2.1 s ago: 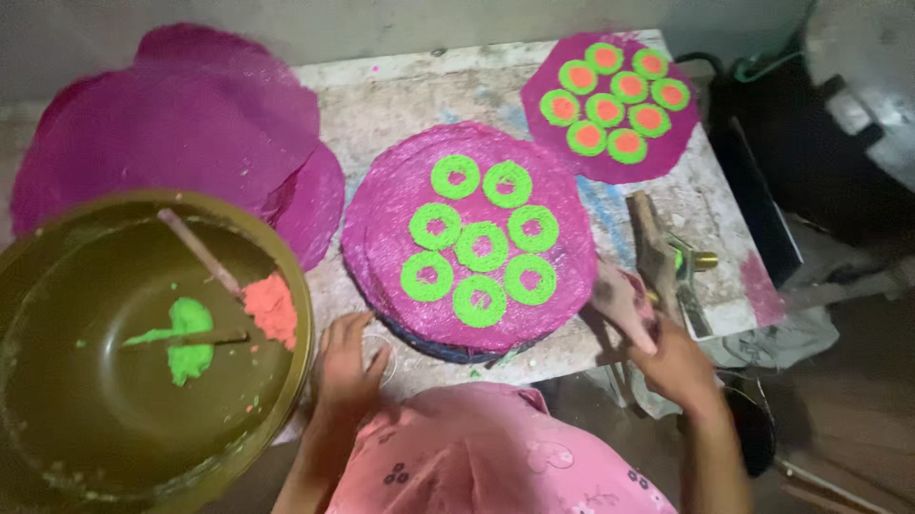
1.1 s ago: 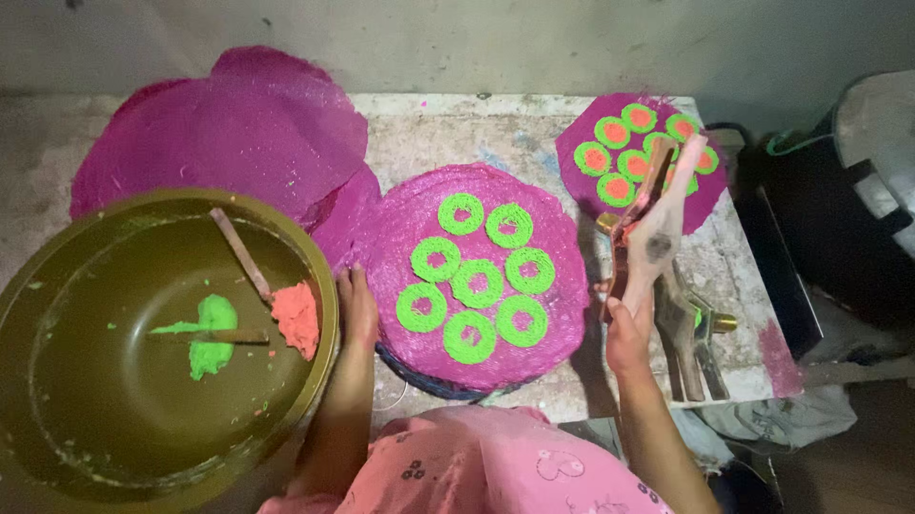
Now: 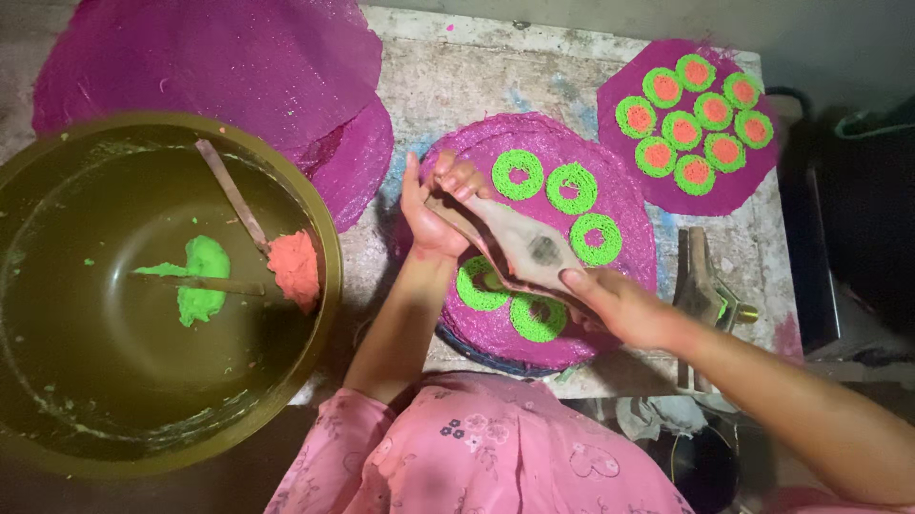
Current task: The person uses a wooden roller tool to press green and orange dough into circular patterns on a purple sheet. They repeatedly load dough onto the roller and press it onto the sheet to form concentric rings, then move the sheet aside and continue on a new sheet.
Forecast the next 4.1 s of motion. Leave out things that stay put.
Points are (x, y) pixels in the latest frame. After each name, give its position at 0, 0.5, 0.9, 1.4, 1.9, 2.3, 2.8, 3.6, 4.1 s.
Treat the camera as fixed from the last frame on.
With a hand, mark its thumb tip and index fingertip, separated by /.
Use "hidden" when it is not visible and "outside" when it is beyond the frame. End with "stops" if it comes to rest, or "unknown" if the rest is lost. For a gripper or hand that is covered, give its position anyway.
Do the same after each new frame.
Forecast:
wooden dough press with orange residue: (529, 254) (517, 245) (539, 196) (526, 193) (591, 229) (590, 234) (594, 286) (593, 285) (632, 272)
left hand: (408, 147)/(437, 172) (395, 140)/(429, 168) (422, 82)/(449, 107) (402, 88)/(441, 113) (490, 114)/(513, 140) (487, 112)/(519, 143) (501, 168)/(518, 198) (517, 159)/(541, 182) (555, 156)/(581, 196)
right hand: (571, 273)/(580, 321) (554, 263)/(558, 296) (584, 214)/(579, 257) (562, 211)/(558, 238) (634, 249)/(635, 291) (622, 254)/(623, 291) (639, 309)/(628, 349) (631, 302)/(610, 335) (664, 294)/(654, 300)

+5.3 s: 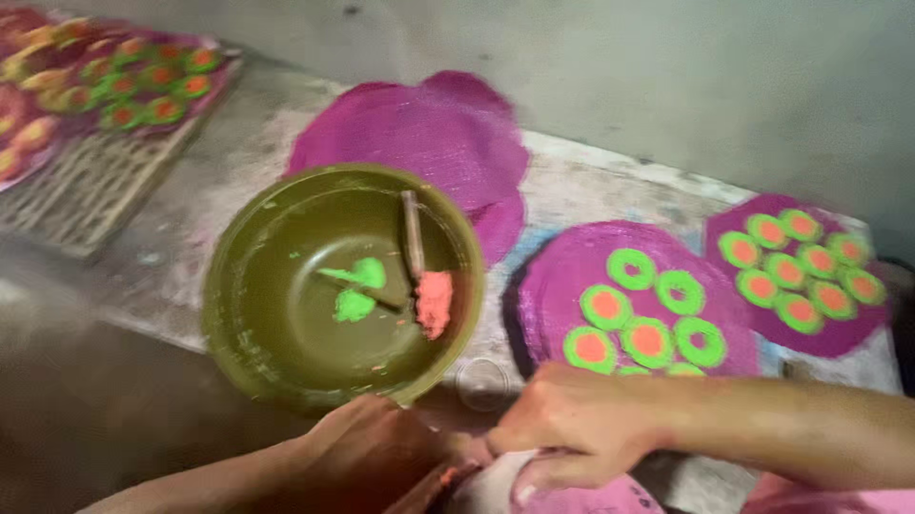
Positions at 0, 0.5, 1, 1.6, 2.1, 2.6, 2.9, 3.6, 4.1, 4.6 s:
wooden dough press with orange residue: (479, 488) (314, 344) (213, 332) (225, 322) (212, 320) (204, 325) (223, 311) (322, 319) (252, 274) (258, 262)
wooden spatula for orange dough: (413, 237) (413, 237) (413, 237) (413, 237) (484, 276) (489, 325) (465, 335) (397, 305) (299, 310) (320, 298)
wooden spatula for green dough: (372, 294) (367, 283) (362, 272) (350, 245) stops
left hand: (452, 466)/(461, 466) (281, 387)/(323, 387) (257, 360)/(259, 356) (270, 339)/(280, 345) (241, 341)/(223, 331) (245, 350)/(236, 340) (261, 340)/(252, 333) (349, 338)/(344, 303) (276, 288)/(253, 265) (281, 275)/(231, 242)
right hand: (532, 501)/(527, 460) (420, 257)/(382, 246) (393, 276)/(393, 264) (332, 193)/(345, 213) (478, 283)/(483, 283) (487, 335)/(493, 334) (463, 333)/(486, 333) (365, 335)/(362, 322) (332, 337)/(299, 306) (336, 321)/(328, 301)

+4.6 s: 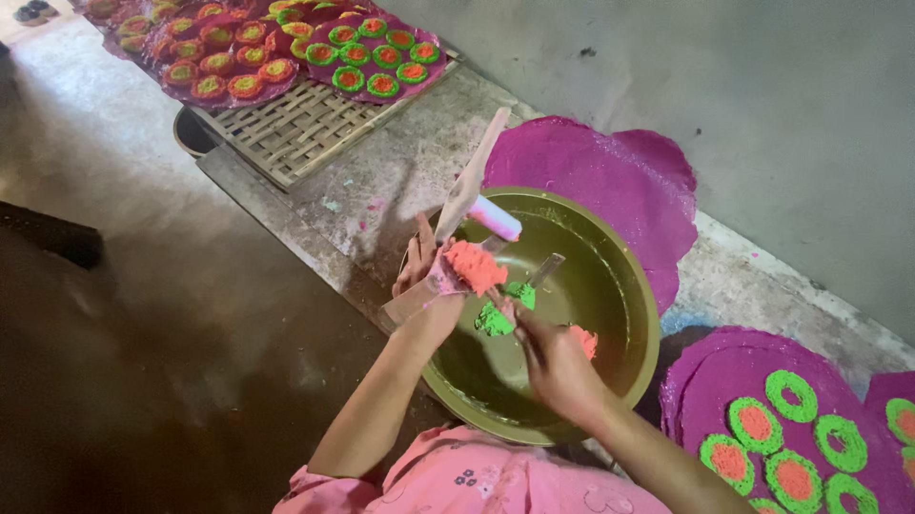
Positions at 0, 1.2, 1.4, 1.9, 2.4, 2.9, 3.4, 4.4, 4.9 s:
wooden dough press with orange residue: (455, 250) (490, 299) (467, 286) (462, 271) (446, 255) (442, 222) (431, 216) (569, 441) (717, 482)
wooden spatula for orange dough: (503, 306) (576, 316) (567, 305) (554, 292) (571, 282) (532, 301) (555, 320) (635, 335) (635, 335)
left hand: (469, 269)/(439, 224) (503, 339)/(511, 300) (484, 313)/(492, 287) (481, 300)/(492, 272) (464, 279)/(466, 247) (466, 257)/(457, 214) (457, 242)/(433, 217) (565, 471)/(561, 421) (702, 487)/(717, 407)
right hand: (518, 334)/(512, 311) (534, 335)/(527, 315) (592, 333)/(580, 313) (589, 326)/(581, 306) (584, 325)/(556, 285) (543, 320)/(528, 296) (574, 339)/(565, 318) outside outside

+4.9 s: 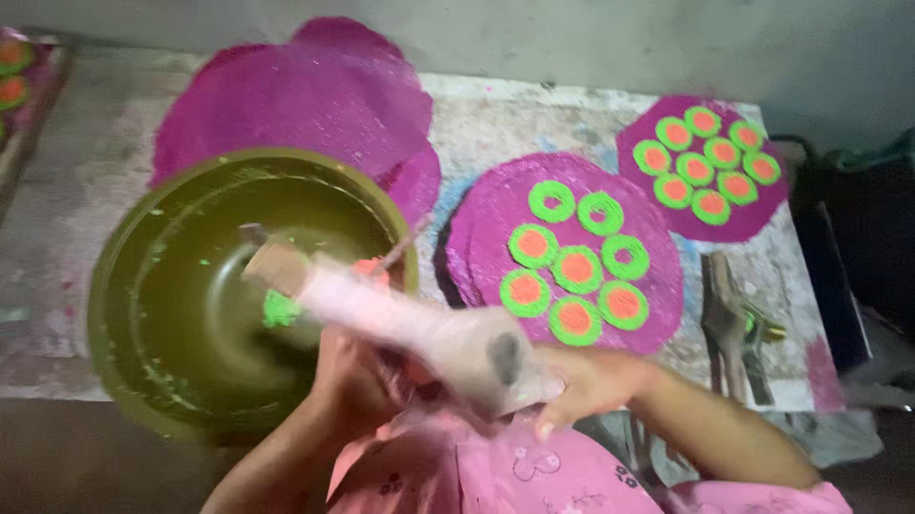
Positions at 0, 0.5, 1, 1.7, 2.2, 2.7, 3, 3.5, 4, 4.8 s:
wooden dough press with orange residue: (457, 350) (814, 298) (756, 291) (630, 306) (620, 277) (608, 275) (669, 268) (652, 274) (688, 228) (597, 178)
purple sheet with eight dough rings: (575, 260) (571, 261) (550, 250) (565, 235) stops
dark round tray lined with purple sheets: (560, 264) (561, 266) (544, 255) (552, 247) stops
left hand: (449, 363)/(426, 287) (504, 316)/(458, 267) (464, 242)/(454, 208) (554, 204)/(608, 174) (536, 179)/(550, 179) (532, 171)/(550, 177) (591, 165)/(606, 161) (587, 164)/(599, 173) (624, 114)/(638, 117) (543, 47)/(595, 49)
right hand: (537, 441)/(480, 398) (761, 375)/(743, 316) (740, 365)/(723, 318) (700, 320)/(649, 354) (677, 279)/(658, 328) (655, 282)/(644, 322) (735, 273)/(683, 304) (703, 282)/(692, 325) (754, 229)/(710, 265) (658, 193)/(613, 210)

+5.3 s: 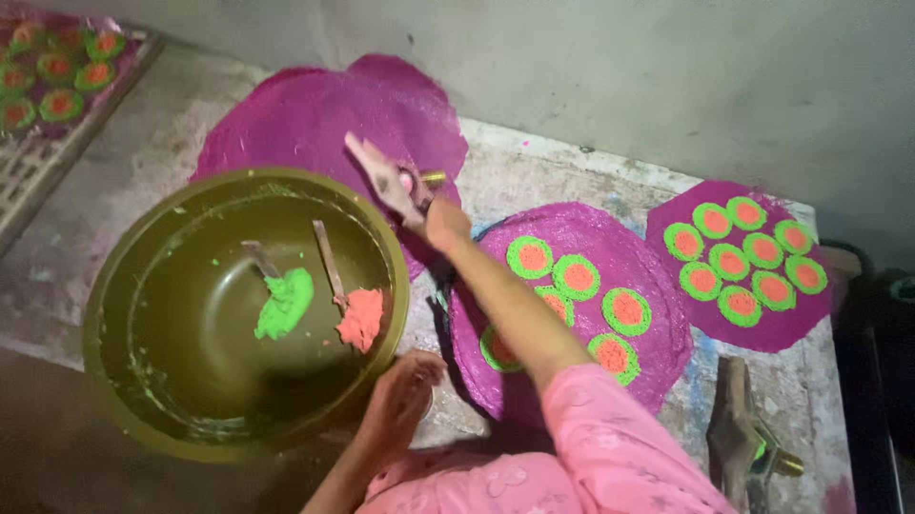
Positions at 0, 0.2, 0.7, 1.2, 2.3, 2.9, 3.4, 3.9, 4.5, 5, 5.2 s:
wooden dough press with orange residue: (396, 186) (387, 203) (396, 206) stops
wooden dough press with green residue: (743, 443) (743, 443) (743, 443) (743, 443) (743, 443) (743, 443) (743, 443) (742, 441) (783, 408) (555, 356) (529, 334)
purple sheet with eight dough rings: (569, 314) (569, 314) (559, 315) (559, 320) (614, 308) (731, 257) (718, 261) stops
thin white ring mold: (415, 401) (415, 401) (415, 401) (415, 401) (415, 401) (415, 401) (415, 401) (415, 401) (497, 374) (507, 369) (507, 369)
left hand: (431, 383)/(442, 369) (438, 366)/(449, 353) (477, 306)/(469, 268) (479, 291)/(472, 259) (574, 213)/(568, 206) (722, 175)/(714, 166) (473, 273)/(471, 260) (409, 388)/(404, 370) (473, 361)/(471, 350) (444, 249)/(489, 270) (417, 249)/(456, 274)
right hand: (385, 217)/(419, 203) (388, 216)/(402, 193) (661, 300)/(672, 289) (664, 312)/(676, 300) (769, 287)/(777, 279) (885, 245)/(896, 245) (752, 366)/(776, 345) (708, 471)/(810, 465) (734, 451)/(723, 434) (602, 374)/(585, 419) (577, 350)/(600, 405)

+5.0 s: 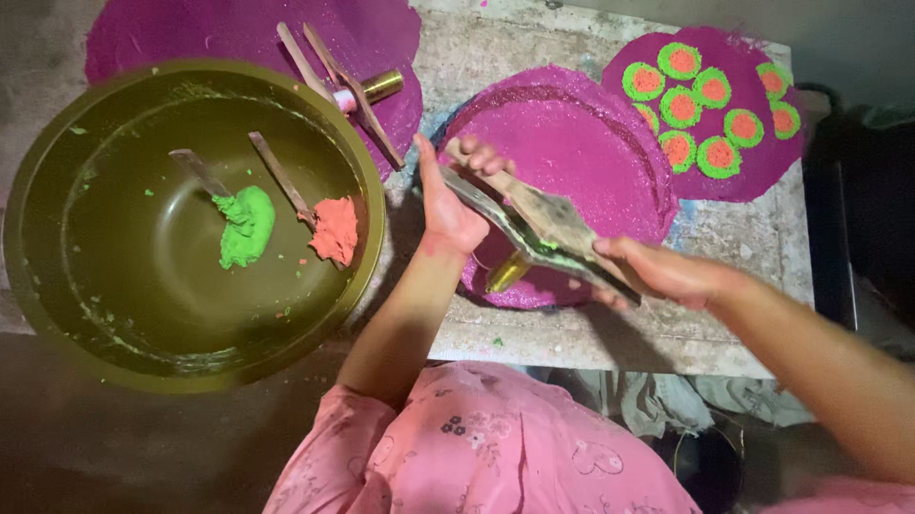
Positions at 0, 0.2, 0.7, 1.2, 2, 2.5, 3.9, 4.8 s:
wooden dough press with green residue: (546, 231) (517, 213) (528, 215) (520, 230) (682, 254) (689, 245) (354, 371) (43, 264)
wooden spatula for green dough: (200, 173) (200, 173) (200, 173) (200, 173) (200, 173) (200, 173) (200, 173) (231, 165)
thin white ring mold: (503, 263) (503, 263) (503, 263) (503, 263) (503, 263) (502, 243) (499, 156) (499, 156)
left hand: (412, 128)/(467, 144) (381, 134)/(431, 157) (413, 138)/(444, 164) (402, 148)/(440, 171) (463, 270)/(478, 251) (503, 280)/(473, 205) (302, 394)/(326, 362) (72, 294)/(34, 275)
right hand: (595, 240)/(582, 287) (569, 219)/(595, 271) (569, 222)/(590, 251) (565, 235)/(574, 261) (717, 314)/(651, 313) (717, 301)/(652, 300) (425, 317)/(409, 311) (197, 225)/(181, 209)

